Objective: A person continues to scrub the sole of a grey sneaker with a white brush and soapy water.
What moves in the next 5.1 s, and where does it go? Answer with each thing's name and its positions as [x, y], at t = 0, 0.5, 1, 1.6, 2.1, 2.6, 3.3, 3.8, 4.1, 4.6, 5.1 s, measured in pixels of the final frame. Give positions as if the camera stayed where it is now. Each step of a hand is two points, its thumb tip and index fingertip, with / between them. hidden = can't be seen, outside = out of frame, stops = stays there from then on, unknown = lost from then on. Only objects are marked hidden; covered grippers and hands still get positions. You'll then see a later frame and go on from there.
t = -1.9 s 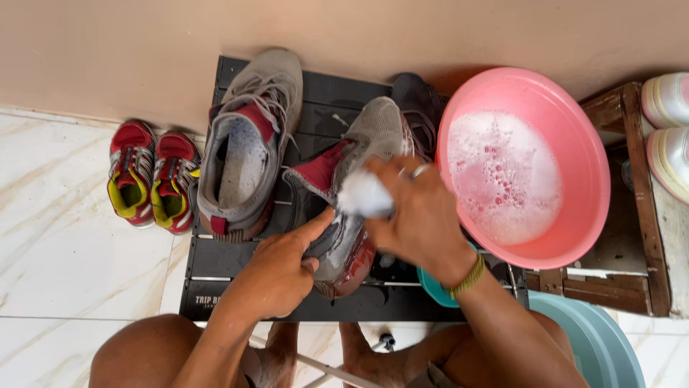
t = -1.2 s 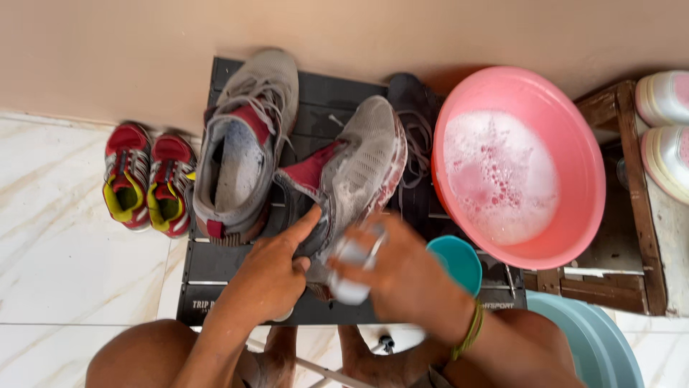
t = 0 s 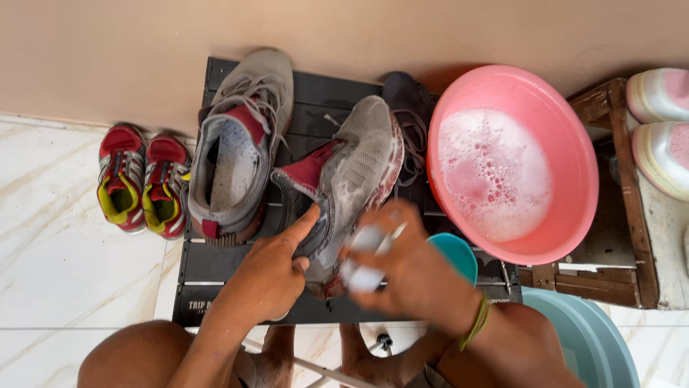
white scrub brush: [366, 259] [370, 247] [355, 270] [361, 214] [358, 222] [376, 214] [345, 263] [339, 277] [348, 249] [355, 220] [349, 267]
left hand: [302, 263]/[317, 205] [303, 261]/[318, 203] [301, 264]/[315, 205] [298, 269]/[315, 205] [351, 282]/[288, 211] [321, 281]/[290, 209] [320, 282]/[291, 207] [301, 284]/[288, 209] [324, 282]/[292, 207] [328, 284]/[302, 208] [322, 288]/[301, 205]
right hand: [348, 291]/[343, 254] [350, 279]/[346, 241] [336, 298]/[331, 267] [335, 246]/[351, 197] [340, 242]/[361, 198] [370, 234]/[378, 187] [353, 283]/[346, 238] [343, 294]/[334, 250] [352, 272]/[352, 219] [354, 247]/[352, 193] [350, 292]/[352, 238]

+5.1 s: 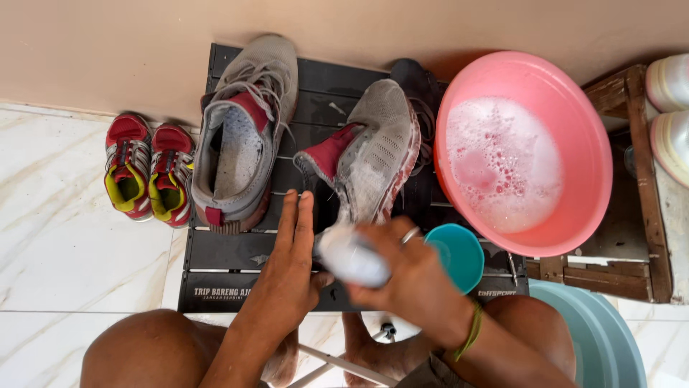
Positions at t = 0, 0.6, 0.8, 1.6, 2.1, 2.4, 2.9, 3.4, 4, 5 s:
white scrub brush: [353, 258] [351, 257] [365, 237] [356, 271] [358, 271] [358, 264] [353, 299] [401, 232] [379, 239] [359, 252]
left hand: [326, 278]/[305, 195] [310, 276]/[315, 200] [315, 276]/[311, 197] [305, 254]/[318, 211] [314, 253]/[326, 206] [304, 254]/[323, 210] [304, 248]/[339, 217] [315, 250]/[340, 214] [318, 248]/[330, 212] [306, 268]/[335, 220]
right hand: [354, 283]/[357, 229] [360, 278]/[362, 233] [377, 255]/[369, 215] [367, 286]/[350, 248] [374, 286]/[344, 258] [339, 297]/[337, 264] [341, 328]/[331, 300] [378, 252]/[381, 218] [358, 262]/[358, 226] [346, 276]/[365, 226]

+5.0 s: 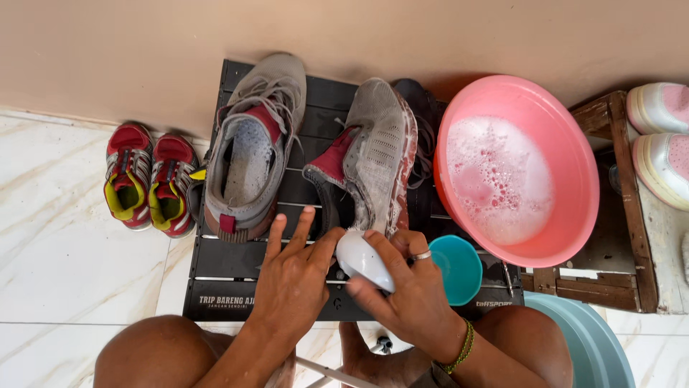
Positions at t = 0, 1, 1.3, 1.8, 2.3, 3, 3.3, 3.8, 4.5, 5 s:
white scrub brush: [364, 260] [372, 248] [358, 271] [357, 275] [364, 279] [379, 268] [381, 272] [368, 260] [377, 241] [390, 226]
right hand: [351, 283]/[369, 235] [362, 273]/[377, 221] [344, 300]/[355, 246] [371, 292]/[354, 261] [392, 285]/[353, 265] [415, 278]/[369, 246] [416, 275]/[366, 248] [385, 279]/[366, 227] [370, 272]/[387, 219] [387, 250]/[403, 203]

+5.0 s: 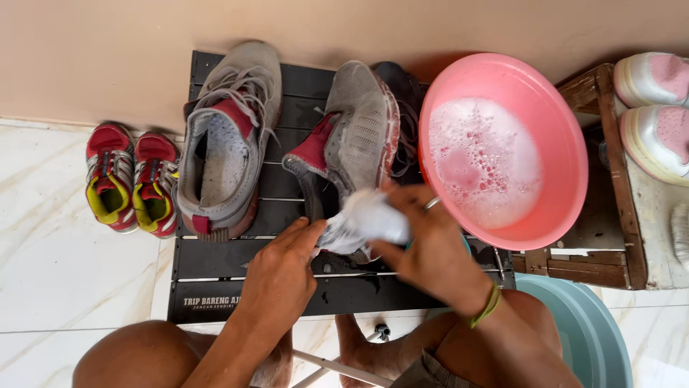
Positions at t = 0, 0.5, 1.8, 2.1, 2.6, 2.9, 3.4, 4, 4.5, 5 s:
white scrub brush: [375, 218] [375, 247] [360, 237] [357, 237] [378, 208] [375, 210] [377, 205] [361, 227] [355, 247] [365, 215]
left hand: [293, 267]/[322, 222] [305, 233]/[323, 214] [321, 220]/[248, 170] [315, 218]/[256, 169] [321, 229]/[257, 182] [318, 228]/[268, 194] [317, 226]/[268, 194] [316, 227]/[270, 196] [321, 233]/[277, 201] [321, 229]/[275, 199]
right hand: [372, 242]/[386, 194] [387, 269]/[369, 230] [365, 246]/[343, 230] [356, 259]/[333, 240] [356, 240]/[362, 195] [354, 246]/[362, 199] [355, 241]/[360, 193] [340, 259]/[347, 219] [329, 272]/[340, 233] [339, 241]/[353, 196]

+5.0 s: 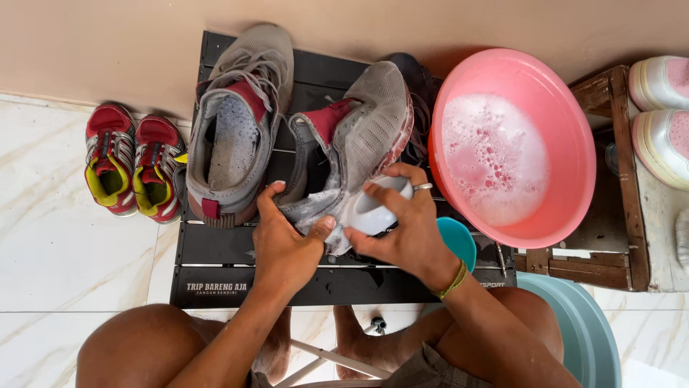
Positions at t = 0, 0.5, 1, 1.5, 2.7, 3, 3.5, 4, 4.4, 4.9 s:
white scrub brush: [376, 207] [390, 201] [390, 187] [390, 181] [365, 217] [383, 207] [387, 185] [389, 181] [364, 222] [366, 213]
right hand: [349, 232]/[364, 187] [364, 230]/[381, 186] [367, 218]/[378, 175] [366, 210]/[379, 167] [344, 255]/[356, 181] [335, 288]/[336, 245] [363, 213]/[377, 171] [365, 211]/[377, 170] [342, 263]/[340, 222] [351, 256]/[352, 209]

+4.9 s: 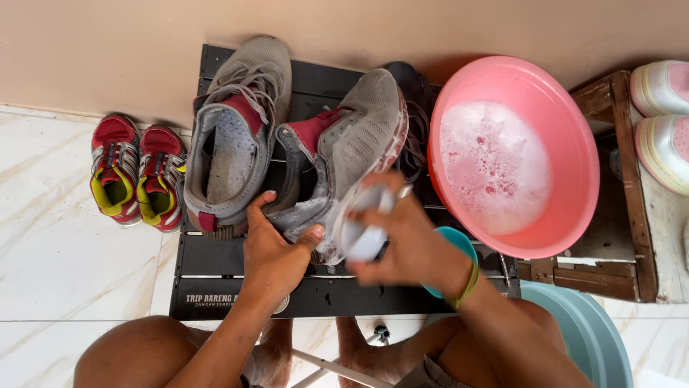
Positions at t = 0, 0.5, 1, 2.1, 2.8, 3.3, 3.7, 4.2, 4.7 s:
white scrub brush: [364, 222] [374, 219] [372, 219] [352, 248] [369, 220] [372, 213] [344, 248] [342, 254] [336, 266]
right hand: [350, 266]/[350, 219] [361, 246]/[368, 194] [347, 251]/[361, 211] [330, 290]/[327, 265] [346, 258]/[350, 224] [346, 238]/[353, 209] [320, 289]/[320, 264] [316, 296]/[316, 272] [303, 290]/[306, 278]

